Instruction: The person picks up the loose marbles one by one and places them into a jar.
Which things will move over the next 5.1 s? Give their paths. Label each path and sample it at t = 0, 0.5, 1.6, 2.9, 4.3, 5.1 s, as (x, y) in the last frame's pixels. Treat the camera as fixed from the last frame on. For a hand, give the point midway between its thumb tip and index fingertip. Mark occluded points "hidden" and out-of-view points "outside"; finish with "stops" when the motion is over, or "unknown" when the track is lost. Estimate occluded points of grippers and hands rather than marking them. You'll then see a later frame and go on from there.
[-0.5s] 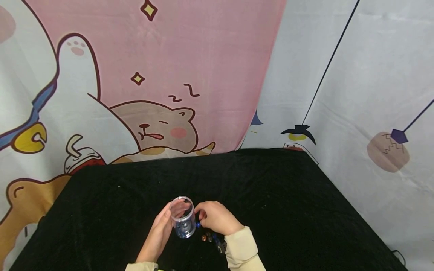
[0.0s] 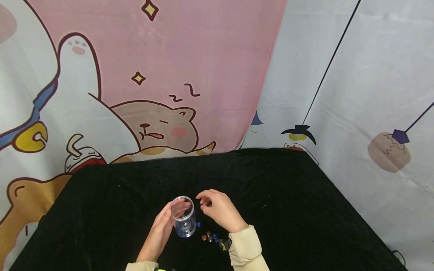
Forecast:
dark glass marble: (198, 200) (194, 197) (190, 198) (186, 201) hidden hidden
right hand: (203, 204) (200, 198) (195, 198) (192, 202) (201, 214) (204, 230)

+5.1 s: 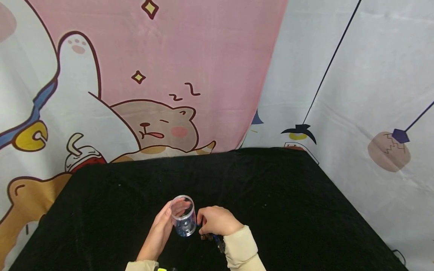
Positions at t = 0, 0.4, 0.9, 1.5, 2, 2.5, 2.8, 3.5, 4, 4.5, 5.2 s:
blue glass marble: (199, 223) (199, 223) (199, 223) (198, 220) (197, 213) (195, 204) (194, 199) (192, 195) (191, 196) (189, 198) hidden
right hand: (204, 229) (202, 225) (202, 224) (202, 223) (200, 213) (198, 205) (197, 201) (195, 196) (194, 197) (192, 199) (192, 201)

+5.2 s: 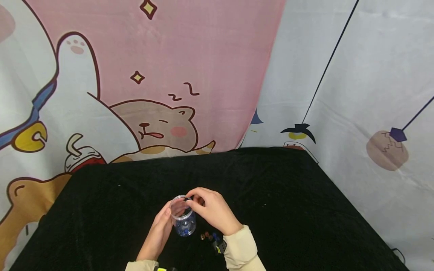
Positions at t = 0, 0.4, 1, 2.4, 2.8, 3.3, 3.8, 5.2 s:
blue glass marble: hidden hidden hidden (219, 223) (219, 223) (219, 223) (218, 221) (206, 199)
right hand: (191, 200) (191, 200) (192, 199) (216, 200) (221, 207) (220, 216) (220, 223) (209, 200)

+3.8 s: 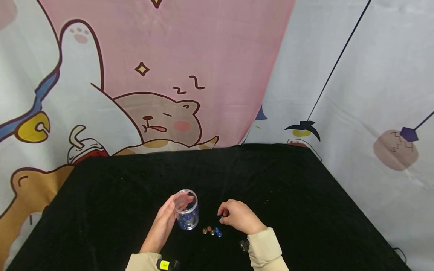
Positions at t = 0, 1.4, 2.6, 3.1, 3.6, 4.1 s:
blue glass marble: (222, 217) (211, 195) (194, 201) (194, 201) hidden hidden
right hand: (224, 219) (214, 196) (197, 202) (198, 201) (198, 202) (203, 202)

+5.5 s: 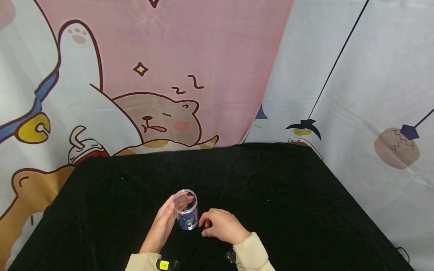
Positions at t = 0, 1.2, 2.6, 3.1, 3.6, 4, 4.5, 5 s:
amber glass marble: (204, 230) (201, 217) (196, 198) (192, 201) (191, 201) hidden hidden hidden
right hand: (206, 232) (204, 221) (200, 201) (198, 201) (197, 201) (197, 201) (197, 201) (202, 199)

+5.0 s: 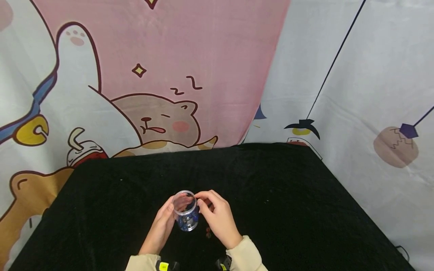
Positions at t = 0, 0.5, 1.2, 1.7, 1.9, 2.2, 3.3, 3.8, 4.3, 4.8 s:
amber glass marble: (207, 230) (207, 230) (207, 230) (207, 230) (207, 230) (207, 230) (207, 227) (205, 219) (202, 212) (199, 205)
right hand: (201, 199) (204, 199) (203, 203) (206, 214) (207, 216) (208, 222) (209, 228) (208, 220) (206, 215) (203, 207)

